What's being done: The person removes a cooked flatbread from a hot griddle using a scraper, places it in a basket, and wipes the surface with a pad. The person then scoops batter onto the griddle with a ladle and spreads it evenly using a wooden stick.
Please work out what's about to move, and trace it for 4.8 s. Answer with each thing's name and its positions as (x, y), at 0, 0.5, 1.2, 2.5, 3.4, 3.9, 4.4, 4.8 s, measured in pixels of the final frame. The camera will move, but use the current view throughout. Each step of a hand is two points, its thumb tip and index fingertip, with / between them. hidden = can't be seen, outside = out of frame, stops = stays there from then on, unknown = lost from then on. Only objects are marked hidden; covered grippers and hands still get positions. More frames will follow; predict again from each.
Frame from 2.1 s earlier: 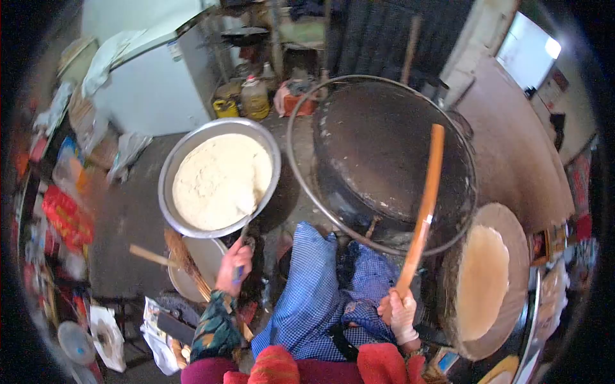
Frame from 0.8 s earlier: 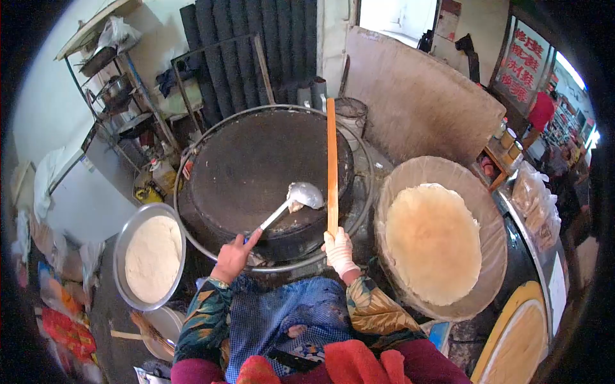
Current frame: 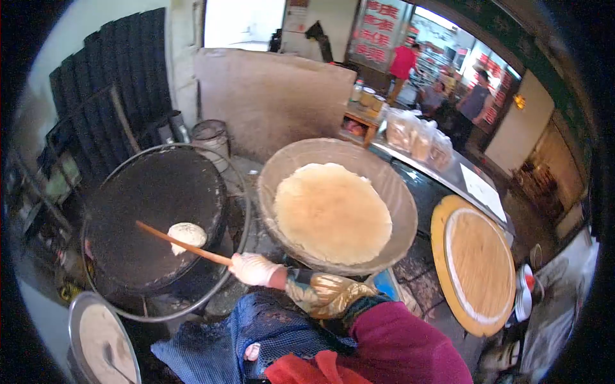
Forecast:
metal ladle with blue handle: (117, 368) (134, 377) outside stops
long wooden spreading stick: (187, 247) (178, 265) (175, 244) (192, 228) (191, 226) (190, 231) (179, 238) (197, 224)
left hand: (141, 368)/(131, 363) outside/(135, 381) (204, 317)/(190, 304) (177, 326)/(166, 317) (195, 326)/(180, 311) (178, 327)/(167, 316) (167, 329)/(156, 320) (200, 319)/(187, 307)
right hand: (231, 273)/(239, 270) (226, 278)/(235, 274) (224, 266)/(232, 260) (233, 253)/(242, 251) (228, 251)/(235, 249) (236, 254)/(244, 249) (232, 250)/(239, 244) (241, 245)/(249, 241)

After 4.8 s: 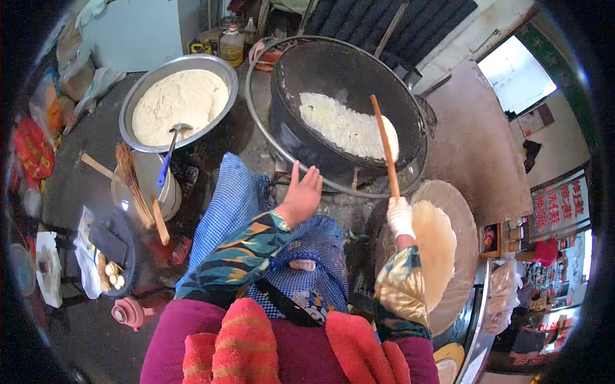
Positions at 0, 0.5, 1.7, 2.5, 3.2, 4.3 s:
long wooden spreading stick: (387, 149) (365, 139) (384, 137) (390, 143) (376, 135) (390, 142)
round black rotating griddle with metal ring: (344, 104) (346, 103) (349, 100) (365, 102) (367, 103) (358, 103)
left hand: (311, 190)/(315, 172) (301, 183)/(303, 166) (308, 196)/(313, 174) (274, 162)/(279, 147) (302, 187)/(308, 168) (270, 152)/(272, 138)

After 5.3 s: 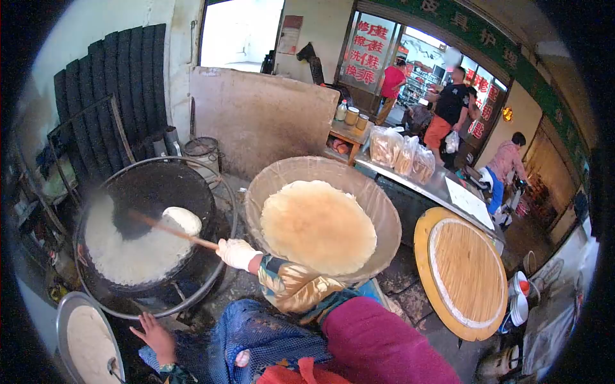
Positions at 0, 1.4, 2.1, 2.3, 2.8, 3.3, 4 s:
long wooden spreading stick: (176, 231) (163, 238) (168, 250) (178, 228) (182, 225) (173, 238) (183, 237)
round black rotating griddle with metal ring: (151, 226) (142, 229) (128, 247) (128, 249) (128, 247) (131, 238) (133, 246)
left hand: (161, 328)/(149, 316) (166, 326)/(155, 313) (171, 321)/(159, 309) (186, 320)/(173, 307) (167, 326)/(155, 315) (165, 323)/(152, 311) (160, 323)/(150, 314)
right hand: (222, 248)/(228, 247) (212, 259)/(219, 256) (218, 258)/(227, 253) (217, 250)/(226, 247) (222, 245)/(230, 241) (222, 250)/(232, 247) (223, 253)/(232, 249)

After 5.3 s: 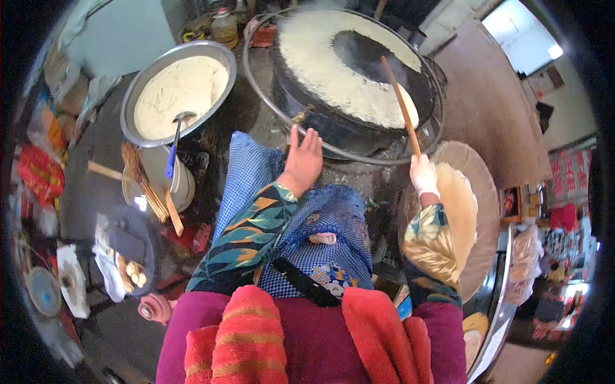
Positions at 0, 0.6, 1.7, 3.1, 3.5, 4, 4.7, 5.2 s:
long wooden spreading stick: (404, 109) (405, 106) (397, 104) (385, 100) (396, 106) (389, 99) (382, 109) (369, 88)
round black rotating griddle with metal ring: (351, 72) (356, 68) (361, 64) (372, 71) (370, 70) (374, 68) (366, 61) (353, 54)
left hand: (314, 156)/(317, 138) (291, 138)/(292, 122) (306, 151)/(307, 132) (304, 147)/(306, 129) (277, 136)/(282, 112) (323, 159)/(328, 141) (324, 159)/(328, 140) (290, 135)/(292, 118)
right hand: (412, 157)/(417, 162) (412, 153)/(418, 159) (412, 155)/(417, 161) (405, 156)/(409, 162) (408, 153)/(411, 159) (402, 152)/(406, 157) (406, 164)/(412, 169) (396, 143)/(404, 149)

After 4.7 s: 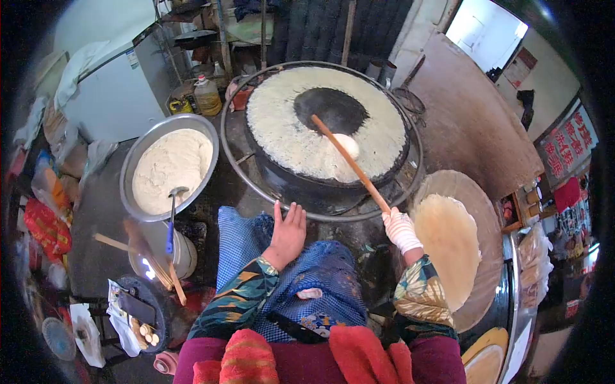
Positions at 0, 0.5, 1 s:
long wooden spreading stick: (353, 165) (338, 147) (347, 147)
round black rotating griddle with metal ring: (326, 126) (314, 120) (311, 127)
left hand: (301, 228)/(302, 210) (268, 210)/(267, 193) (244, 195)/(243, 177)
right hand: (384, 214)/(392, 216) (371, 196)/(381, 200) (376, 193)/(385, 198)

